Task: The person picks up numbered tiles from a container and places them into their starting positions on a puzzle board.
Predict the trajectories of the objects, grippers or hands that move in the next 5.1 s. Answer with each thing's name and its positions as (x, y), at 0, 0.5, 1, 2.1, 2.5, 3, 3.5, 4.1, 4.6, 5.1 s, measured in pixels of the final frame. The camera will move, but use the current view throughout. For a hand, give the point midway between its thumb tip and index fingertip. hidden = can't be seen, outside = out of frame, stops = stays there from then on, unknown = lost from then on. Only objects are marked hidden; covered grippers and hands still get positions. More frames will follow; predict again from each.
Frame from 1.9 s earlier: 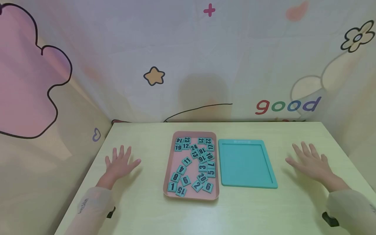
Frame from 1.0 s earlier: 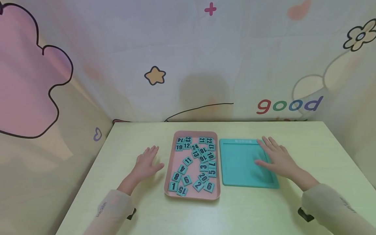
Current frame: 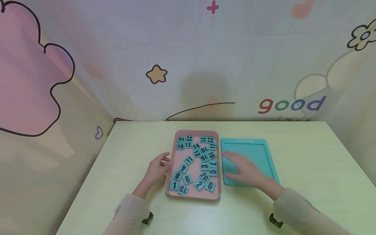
teal number 1 tile: (175, 185) (175, 185) (175, 185) (175, 185) (174, 185) (174, 186) (178, 173) (211, 145) (229, 143) (231, 147)
right hand: (221, 160) (202, 168) (187, 175) (176, 180) (176, 182) (177, 181) (181, 169) (211, 144) (229, 142) (231, 145)

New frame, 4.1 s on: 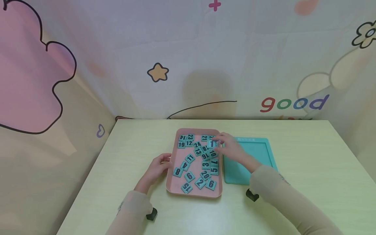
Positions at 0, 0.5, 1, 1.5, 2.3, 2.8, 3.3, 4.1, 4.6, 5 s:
teal number 1 tile: (212, 144) (231, 142) (233, 146) (230, 145) stops
right hand: (213, 142) (230, 141) (232, 144) (230, 143) (227, 140) (212, 151) (205, 167) (201, 179) stops

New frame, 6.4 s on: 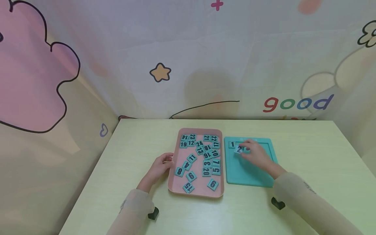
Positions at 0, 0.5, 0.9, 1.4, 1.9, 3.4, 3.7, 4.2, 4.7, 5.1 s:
right hand: (238, 147) (242, 147) (240, 145) (240, 144) (238, 142) (208, 155) (207, 157) (204, 159) (205, 163) (205, 165)

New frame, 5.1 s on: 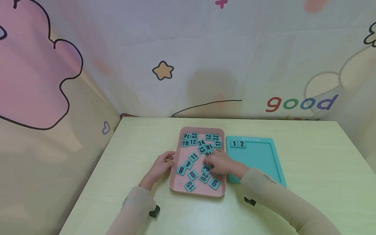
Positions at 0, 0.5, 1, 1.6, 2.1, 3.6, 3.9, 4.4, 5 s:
teal number 3 tile: (206, 168) (206, 167) (210, 160) (222, 149) (240, 145) (250, 144) stops
right hand: (206, 164) (207, 165) (210, 158) (223, 148) (240, 144) (250, 142) (249, 141) (234, 138) (210, 149)

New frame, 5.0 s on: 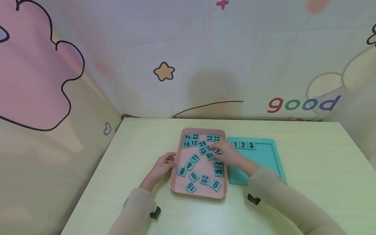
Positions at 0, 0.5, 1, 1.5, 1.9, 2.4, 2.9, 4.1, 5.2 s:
teal number 4 tile: (190, 165) (190, 165) (190, 165) (189, 169) (188, 172) (189, 171) (191, 171) (190, 170) (221, 143)
right hand: (211, 150) (197, 160) (191, 164) (192, 165) (191, 164) (189, 169) (193, 167) (193, 165) (222, 141)

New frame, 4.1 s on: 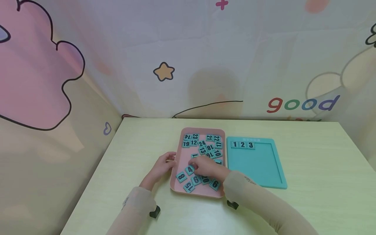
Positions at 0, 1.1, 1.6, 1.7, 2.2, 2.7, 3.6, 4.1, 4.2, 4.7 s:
teal number 4 tile: (190, 170) (221, 143) (241, 143) (244, 143) (255, 145) (260, 146) stops
right hand: (192, 165) (222, 141) (242, 141) (244, 141) (255, 143) (260, 144) (256, 143) (243, 140) (240, 141) (228, 144)

